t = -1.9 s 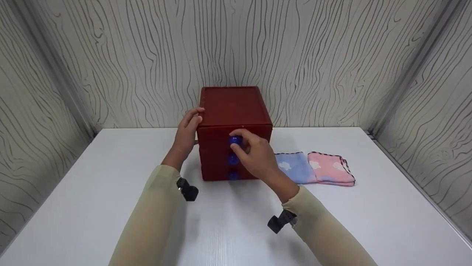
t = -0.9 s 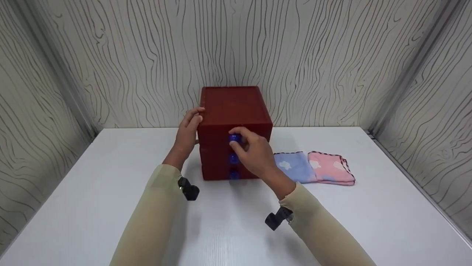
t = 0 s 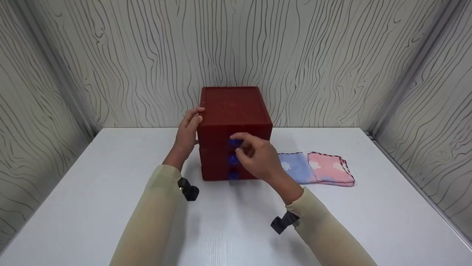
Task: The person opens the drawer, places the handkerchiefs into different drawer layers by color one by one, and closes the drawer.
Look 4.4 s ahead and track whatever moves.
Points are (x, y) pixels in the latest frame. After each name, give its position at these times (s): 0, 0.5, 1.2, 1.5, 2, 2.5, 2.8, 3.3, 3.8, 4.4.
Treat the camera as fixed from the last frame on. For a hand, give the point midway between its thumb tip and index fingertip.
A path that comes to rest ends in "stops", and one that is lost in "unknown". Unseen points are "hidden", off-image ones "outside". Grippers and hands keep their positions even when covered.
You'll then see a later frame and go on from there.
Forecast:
right hand: (240, 151) (240, 165) (238, 164) (237, 165) (234, 167) (234, 168) (234, 167) (234, 168) stops

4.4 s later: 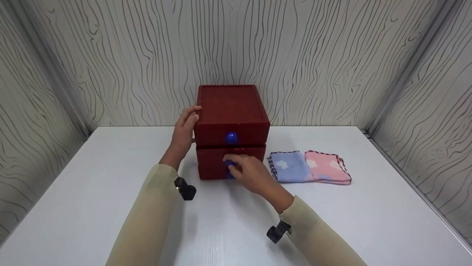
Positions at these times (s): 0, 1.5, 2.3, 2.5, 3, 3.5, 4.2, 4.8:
red drawer with blue knob: (231, 159) (231, 166) (231, 169) (231, 170) (232, 172) (232, 175) (232, 178) (232, 183)
right hand: (232, 170) (232, 179) (232, 183) (232, 184) (233, 187) (232, 190) (232, 195) (232, 200)

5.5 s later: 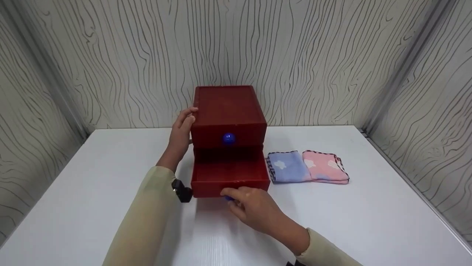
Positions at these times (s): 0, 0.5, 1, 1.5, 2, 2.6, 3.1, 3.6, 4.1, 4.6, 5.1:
red drawer with blue knob: (230, 188) (231, 190) (232, 192) (232, 194) (233, 199) (233, 206) stops
right hand: (230, 206) (231, 207) (233, 208) (233, 212) (233, 216) (234, 225) (234, 227) (235, 237) (244, 220) (263, 195) (278, 179)

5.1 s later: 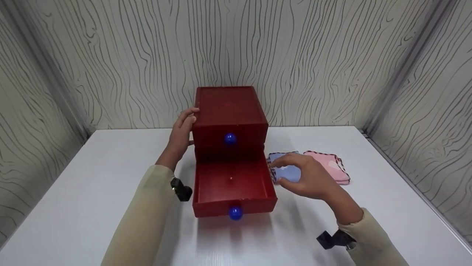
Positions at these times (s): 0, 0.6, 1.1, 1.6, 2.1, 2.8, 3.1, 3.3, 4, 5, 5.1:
blue floral handkerchief: (288, 168) (288, 168) (288, 168) (288, 168) (288, 167) (288, 166) (287, 165) (287, 163) (287, 158) (293, 161) (294, 160)
right hand: (279, 180) (285, 181) (285, 182) (281, 184) (282, 187) (281, 183) (283, 179) (285, 176) (292, 163) (306, 150) (307, 149)

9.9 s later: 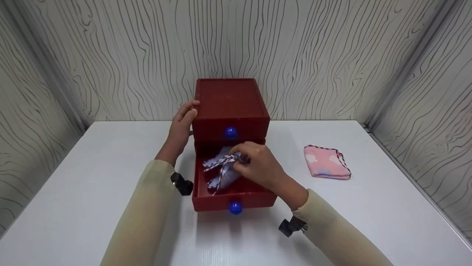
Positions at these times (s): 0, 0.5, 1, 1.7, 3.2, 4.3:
red drawer with blue knob: (235, 202) (235, 202) (235, 202) (235, 202) (236, 191) (233, 164)
right hand: (239, 166) (242, 177) (250, 187) (242, 221) (238, 204) (235, 174)

